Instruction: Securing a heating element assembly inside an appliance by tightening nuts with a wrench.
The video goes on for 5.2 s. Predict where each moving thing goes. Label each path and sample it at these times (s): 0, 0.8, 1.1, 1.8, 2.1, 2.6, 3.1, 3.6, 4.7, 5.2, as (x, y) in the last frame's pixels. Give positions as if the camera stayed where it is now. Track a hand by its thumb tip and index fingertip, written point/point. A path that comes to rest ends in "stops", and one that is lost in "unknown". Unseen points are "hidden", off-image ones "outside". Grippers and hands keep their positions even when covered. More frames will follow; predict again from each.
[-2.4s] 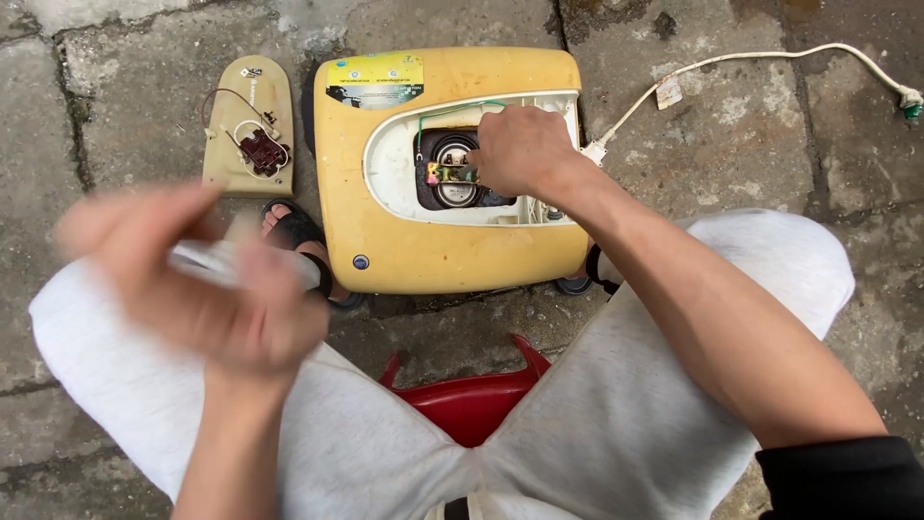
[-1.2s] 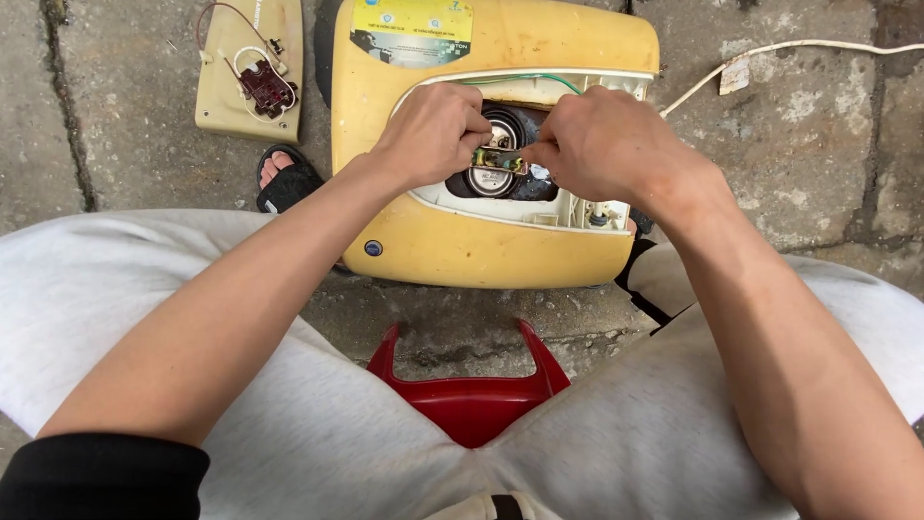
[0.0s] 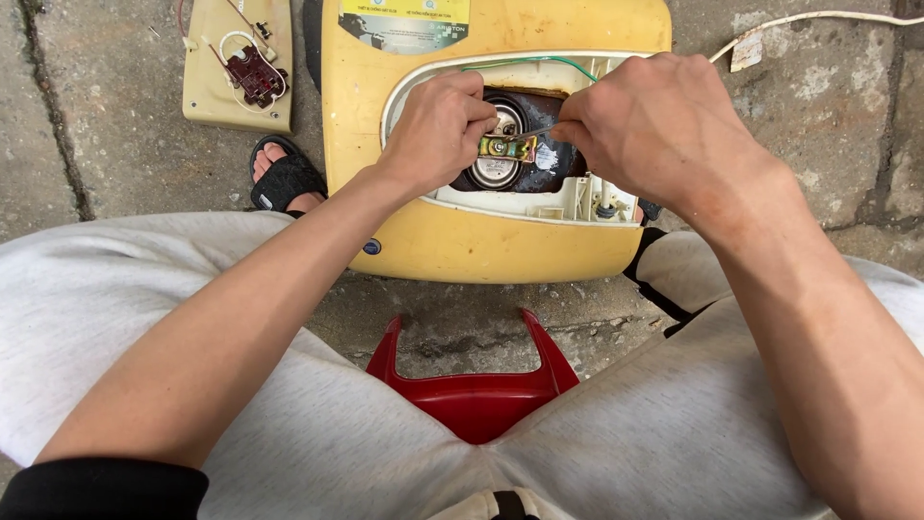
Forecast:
metal wrench: (540, 133) (522, 136) (520, 136) (515, 137) (539, 123) (538, 120) (521, 133) (511, 133) (523, 134) (523, 135)
right hand: (558, 126)/(591, 130) (531, 144)/(571, 130) (535, 138)/(573, 132) (530, 142)/(561, 141) (552, 112)/(590, 111) (550, 116)/(565, 105) (526, 138)/(571, 126) (514, 124)/(574, 129) (579, 122)/(586, 130) (523, 141)/(576, 132)

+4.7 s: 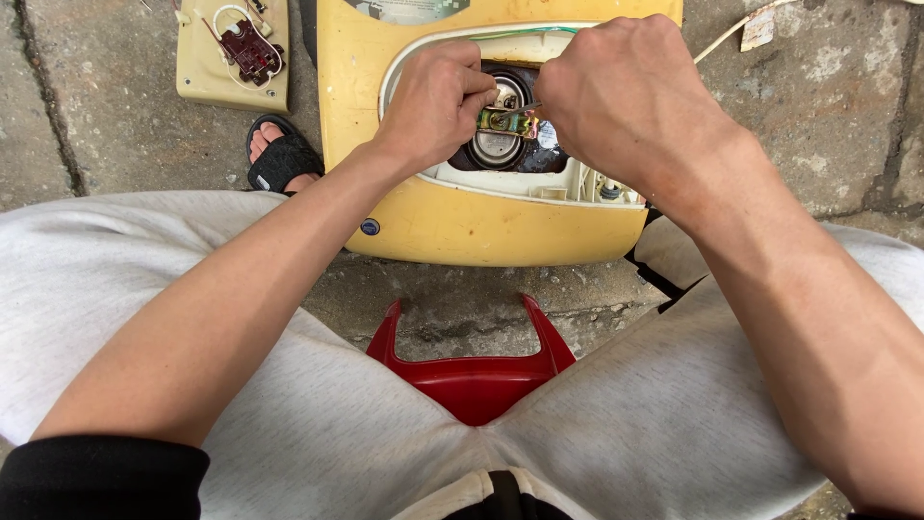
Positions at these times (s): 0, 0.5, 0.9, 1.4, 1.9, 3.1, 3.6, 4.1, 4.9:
metal wrench: (525, 108) (525, 109) (562, 11) (534, 39) (568, 66) (573, 103) (577, 95) (624, 55) (618, 71)
brass-colored heating element bracket: (505, 121) (505, 121) (506, 119) (509, 113) (507, 117) (508, 122) (507, 116) (513, 114) (517, 106)
left hand: (495, 89)/(485, 105) (495, 89)/(491, 100) (493, 87)/(494, 104) (495, 84)/(480, 110) (492, 87)/(493, 107) (494, 92)/(501, 104) (513, 2)/(502, 30) (503, 137)/(502, 89) (516, 133)/(515, 101)
right hand: (585, 95)/(591, 104) (526, 115)/(581, 106) (534, 112)/(588, 72) (534, 132)/(582, 74) (588, 51)/(639, 77) (586, 94)/(603, 91) (588, 79)/(626, 95) (686, 56)/(679, 77) (693, 82)/(672, 90)

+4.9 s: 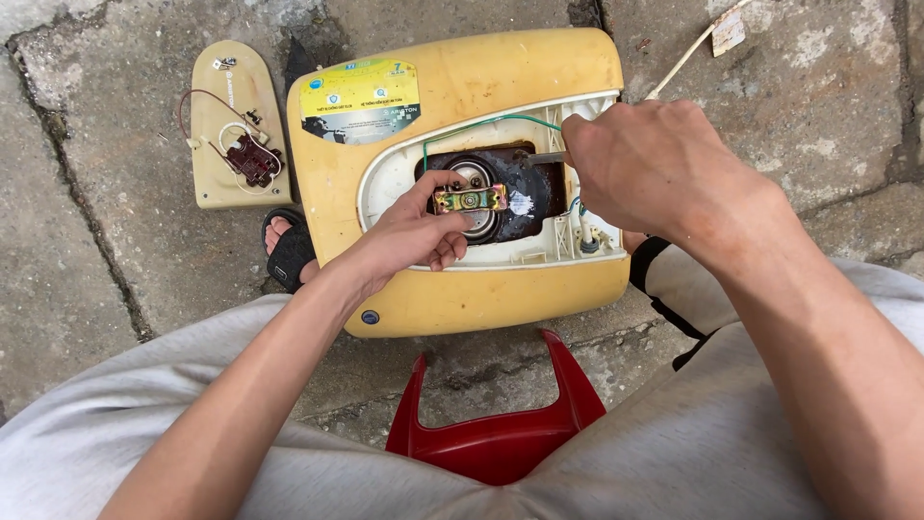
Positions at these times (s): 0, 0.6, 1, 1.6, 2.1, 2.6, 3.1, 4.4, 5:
metal wrench: (553, 157) (545, 157) (542, 150) (485, 139) (469, 143) (465, 147) (465, 145) (471, 162) (467, 161)
left hand: (474, 223)/(472, 189) (461, 179)/(466, 186) (455, 184)/(447, 195) (448, 180)/(443, 190) (448, 173)/(442, 184) (456, 172)/(438, 187) (451, 172)/(446, 178) (442, 186)/(455, 184) (442, 181)/(458, 185)
right hand: (622, 160)/(608, 164) (610, 157)/(602, 160) (588, 144)/(605, 162) (475, 173)/(483, 184) (474, 179)/(477, 179) (476, 177)/(482, 180) (473, 175)/(477, 174) stops

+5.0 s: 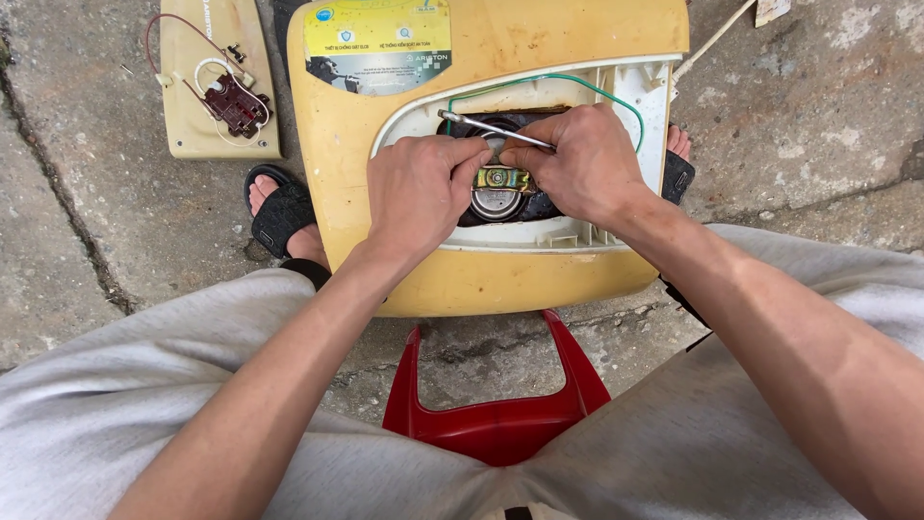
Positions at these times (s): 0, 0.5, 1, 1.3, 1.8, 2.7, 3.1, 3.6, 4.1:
metal wrench: (501, 130) (494, 131) (572, 132) (539, 171) (536, 178) stops
left hand: (474, 151)/(491, 158) (480, 147)/(465, 174) (449, 202)/(452, 164) (458, 183)/(459, 156) (461, 182)/(465, 162) (459, 185)/(465, 164) (458, 182)/(466, 163) (459, 182)/(468, 163) (461, 190)/(465, 167)
right hand: (513, 150)/(505, 148) (506, 142)/(512, 149) (567, 188)/(570, 152) (551, 194)/(542, 154) (547, 183)/(536, 150) (545, 187)/(531, 153) (547, 188)/(534, 151) (545, 187)/(533, 150) (543, 194)/(532, 163)

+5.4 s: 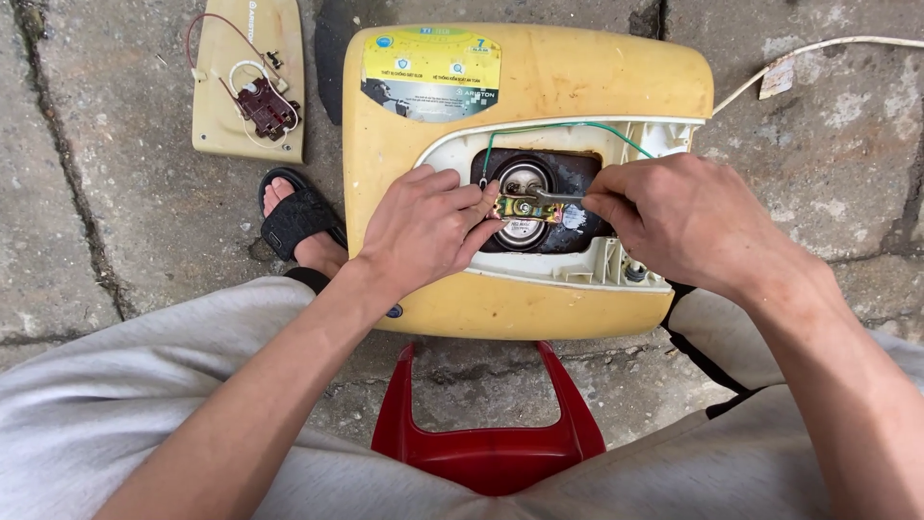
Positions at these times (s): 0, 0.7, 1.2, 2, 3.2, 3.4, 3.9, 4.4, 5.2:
metal wrench: (569, 198) (538, 216) (521, 218) (555, 194) (531, 222) (548, 215) (532, 218) (527, 221) (549, 195)
left hand: (502, 221)/(493, 186) (496, 218)/(491, 190) (494, 218)/(488, 204) (496, 219)/(489, 192) (496, 219)/(493, 189) (498, 219)/(493, 188) (495, 220)/(491, 192) (496, 219)/(491, 187) (491, 220)/(496, 205)
right hand: (592, 199)/(597, 203) (581, 222)/(587, 239) (557, 254)/(553, 255) (565, 190)/(595, 190) (581, 246)/(568, 254) (567, 216)/(567, 216) (588, 240)/(553, 211) (578, 243)/(569, 264) (530, 154)/(617, 201)

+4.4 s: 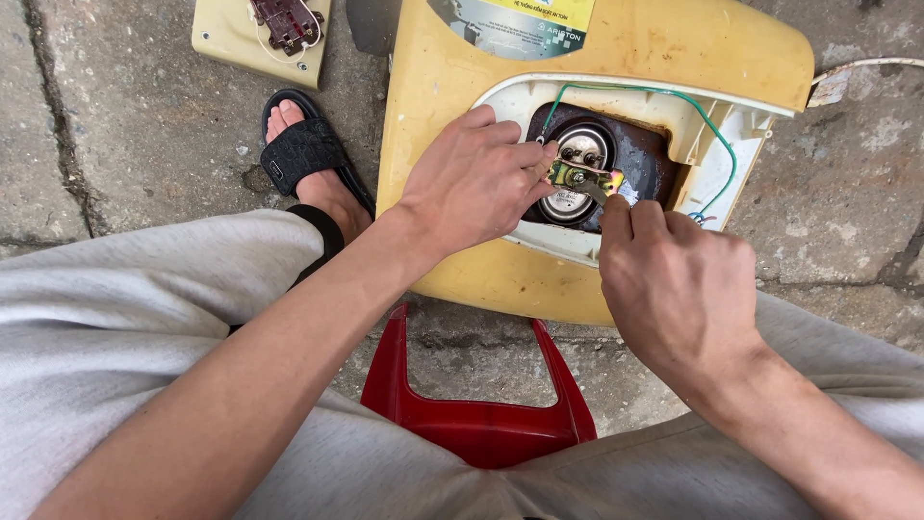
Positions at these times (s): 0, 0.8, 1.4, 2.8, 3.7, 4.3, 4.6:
metal wrench: (596, 194) (632, 168) (671, 171) (613, 196) (634, 179) (610, 195) (604, 193)
left hand: (552, 186)/(551, 149) (547, 186)/(553, 171) (554, 184)/(554, 154) (552, 181)/(551, 148) stops
right hand: (650, 227)/(635, 249) (623, 117)/(708, 188) (715, 161)/(716, 184) (681, 223)/(642, 189) (664, 176)/(684, 198) (679, 220)/(643, 188) (666, 216)/(662, 235)

